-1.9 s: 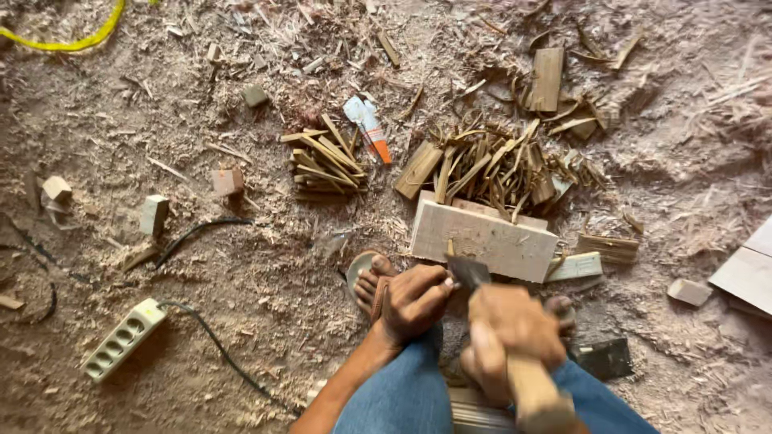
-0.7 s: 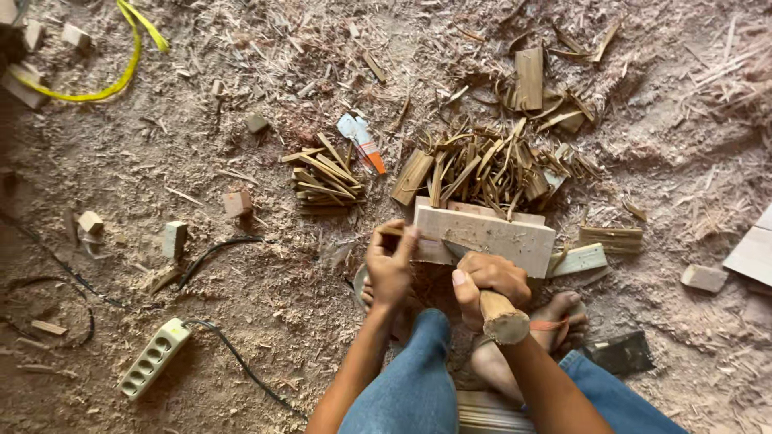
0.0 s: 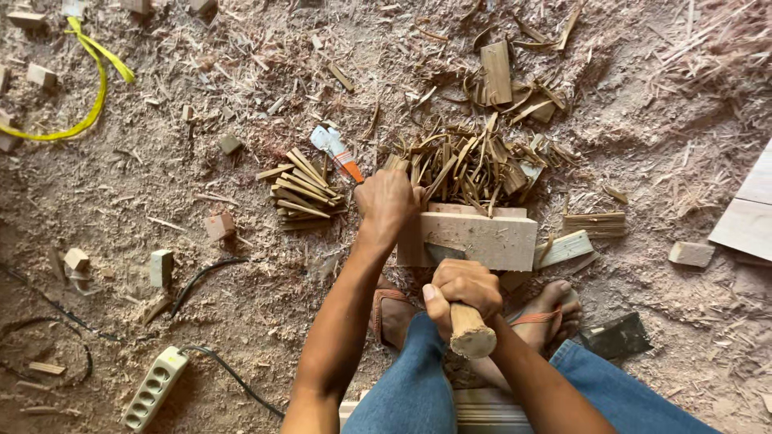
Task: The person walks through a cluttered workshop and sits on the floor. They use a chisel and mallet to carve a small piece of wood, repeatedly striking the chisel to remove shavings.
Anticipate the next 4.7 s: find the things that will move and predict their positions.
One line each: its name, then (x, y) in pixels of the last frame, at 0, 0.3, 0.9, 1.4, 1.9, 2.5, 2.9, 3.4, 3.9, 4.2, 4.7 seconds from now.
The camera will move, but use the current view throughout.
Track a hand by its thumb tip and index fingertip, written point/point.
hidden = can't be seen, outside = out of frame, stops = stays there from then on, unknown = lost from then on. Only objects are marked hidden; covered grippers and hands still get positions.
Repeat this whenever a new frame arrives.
wooden-handled chisel: (462, 307) (471, 296) (506, 284) (582, 272) (574, 274) (567, 280) (542, 325) (510, 364) (510, 368) (501, 297) (496, 363)
small wooden peg: hidden hidden (391, 203) (435, 260) (450, 277) (425, 255) (424, 260) (429, 260) (425, 265) stops
left hand: (419, 187)/(396, 194) (421, 200)/(401, 204) (389, 221)/(390, 186) (423, 260)/(424, 247) (450, 261)/(430, 241) (423, 262)/(414, 250) (431, 280)/(419, 275) (431, 283)/(429, 285) (436, 275)/(432, 278) (438, 285)/(431, 282) (432, 290)/(431, 286)
right hand: (429, 283)/(445, 300) (435, 268)/(450, 287) (491, 262)/(499, 270) (574, 244)/(584, 256) (558, 247)/(568, 259) (550, 258)/(557, 268) (516, 303)/(523, 312) (478, 355)/(487, 361) (468, 317)/(469, 318) (469, 280)/(470, 282) (461, 336)/(463, 342)

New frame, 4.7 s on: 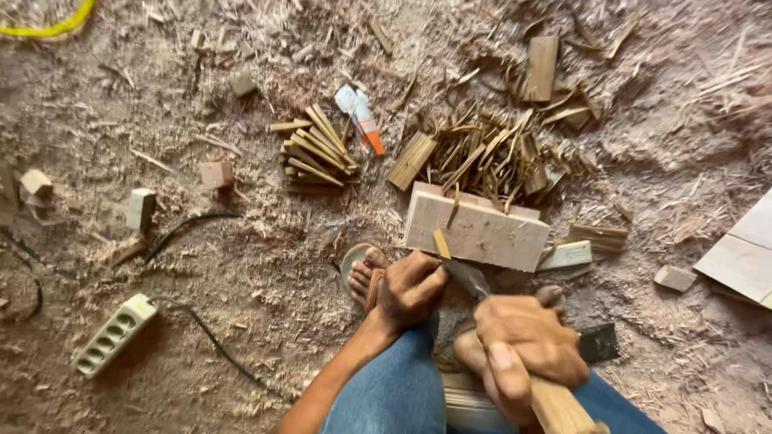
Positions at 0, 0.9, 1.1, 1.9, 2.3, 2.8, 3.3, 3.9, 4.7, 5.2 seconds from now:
wooden-handled chisel: (528, 359) (508, 273) (522, 263) (535, 325) (512, 327) (528, 357) (517, 251) (511, 312) (503, 329) (495, 285)
left hand: (446, 276)/(447, 272) (456, 276)/(453, 266) (455, 270)/(448, 259) (450, 274)/(443, 271) (456, 276)/(452, 273) (453, 273)/(449, 273) (464, 275)/(448, 270) (445, 272)/(448, 265) (452, 282)/(448, 282) (443, 273)/(445, 265)
right hand: (492, 328)/(495, 335) (508, 271)/(516, 284) (501, 244)/(509, 259) (492, 334)/(508, 338) (485, 317)/(500, 316) (458, 329)/(476, 331) (490, 246)/(499, 250) (480, 307)/(486, 308) (466, 296)/(476, 302) (472, 267)/(482, 279)

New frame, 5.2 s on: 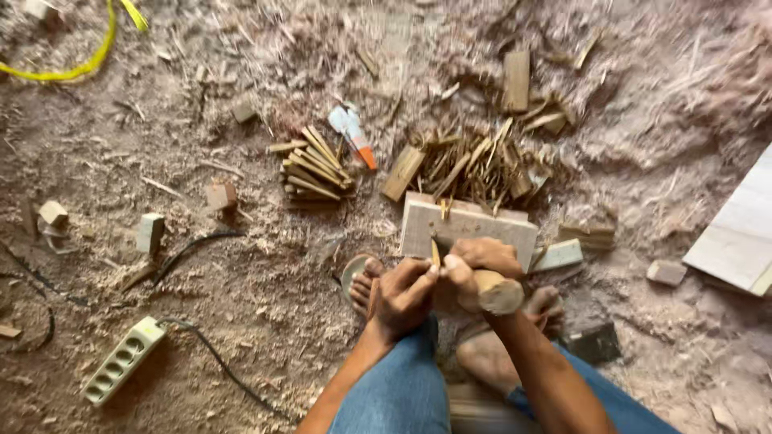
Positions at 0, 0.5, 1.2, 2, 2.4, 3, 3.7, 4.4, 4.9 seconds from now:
wooden-handled chisel: (479, 277) (502, 338) (466, 343) (475, 328) (505, 265) (475, 286) (494, 280) (596, 277) (514, 318)
small wooden peg: (435, 256) (437, 248) (432, 249) (427, 245) (422, 235) (356, 176) stops
small wooden peg: hidden hidden hidden hidden hidden hidden (432, 174) (433, 238) (437, 251)
left hand: (436, 275)/(437, 266) (443, 277)/(435, 276) (399, 256)/(389, 245) (426, 279)/(425, 270) (414, 238)/(403, 225) (345, 165)/(345, 159) (438, 196)/(436, 172) (438, 247)/(423, 226) (437, 271)/(428, 263)
right hand: (456, 262)/(467, 273) (470, 301)/(478, 312) (432, 312)/(448, 313) (442, 301)/(469, 318) (474, 244)/(480, 256) (450, 265)/(458, 281) (474, 267)/(478, 280) (588, 251)/(590, 264) (488, 305)/(498, 314)

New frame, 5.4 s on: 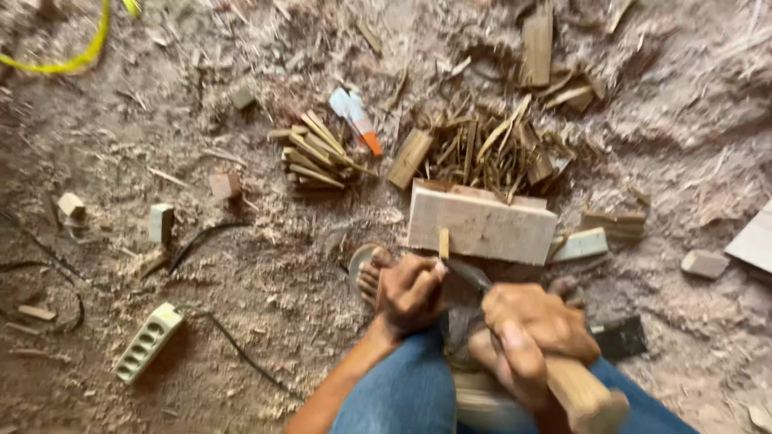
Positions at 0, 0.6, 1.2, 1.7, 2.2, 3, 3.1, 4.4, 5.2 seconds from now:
wooden-handled chisel: (543, 352) (515, 312) (522, 350) (489, 277) (497, 255) (497, 339) (518, 319) (503, 344) (519, 351)
small wooden peg: (443, 246) (444, 245) (430, 247) (419, 244) (426, 269) (431, 265) (433, 291) (433, 252) (443, 250)
left hand: (445, 277)/(441, 269) (449, 277)/(447, 286) (442, 283)/(440, 278) (450, 280)/(448, 272) (444, 280)/(448, 269) (452, 287)/(451, 279) (452, 292)/(452, 282) (442, 279)/(443, 272) (443, 274)/(439, 276)
right hand: (478, 324)/(505, 342) (454, 271)/(464, 279) (448, 268)/(460, 269) (433, 269)/(447, 263) (458, 250)/(478, 236) (457, 312)/(470, 311) (473, 302)/(484, 300) (469, 317)/(480, 325) (484, 303)/(494, 313)

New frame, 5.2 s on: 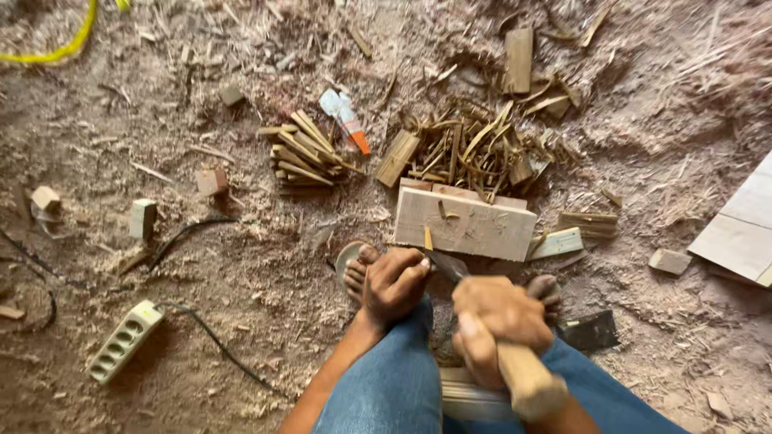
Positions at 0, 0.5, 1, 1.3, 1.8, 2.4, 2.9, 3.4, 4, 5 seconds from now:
wooden-handled chisel: (498, 338) (498, 320) (474, 315) (501, 269) (448, 306) (456, 281) (450, 296) (458, 291) (535, 253) (503, 336)
small wooden peg: (428, 240) (425, 242) (427, 252) (424, 246) (422, 251) (428, 245) (261, 168) stops
small wooden peg: hidden hidden hidden hidden hidden hidden hidden hidden (427, 226) (431, 246)
left hand: (427, 265)/(424, 267) (434, 263)/(427, 262) (428, 280)/(430, 270) (436, 269)/(423, 266) (423, 269)/(419, 261) (428, 257)/(420, 247) (411, 195)/(408, 182) (450, 156)/(439, 161) (419, 233)/(416, 213) (437, 280)/(434, 275)
right hand: (466, 293)/(476, 303) (459, 281)/(465, 289) (440, 317)/(451, 326) (461, 293)/(458, 282) (425, 280)/(435, 293) (434, 260)/(443, 281) (423, 273)/(439, 291) (431, 266)/(449, 285) (513, 219)/(513, 238) (463, 307)/(479, 304)

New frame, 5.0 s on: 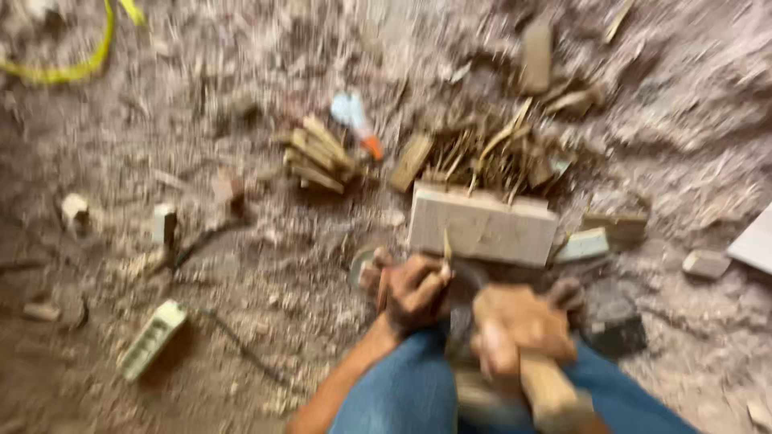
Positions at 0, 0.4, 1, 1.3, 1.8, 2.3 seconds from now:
wooden-handled chisel: (521, 350) (522, 350) (528, 243) (531, 242) (476, 298) (477, 283)
small wooden peg: (446, 247) (450, 245) (441, 242) (444, 243) (449, 243) (360, 198)
left hand: (453, 282)/(449, 277) (457, 275)/(447, 281) (446, 266)/(434, 267) (452, 267)/(435, 257) (448, 265)/(443, 263) (367, 202)/(374, 187)
right hand: (479, 318)/(496, 315) (476, 308)/(487, 307) (509, 220)/(514, 231) (515, 217)/(519, 231) (445, 280)/(457, 301) (459, 260)/(464, 275)

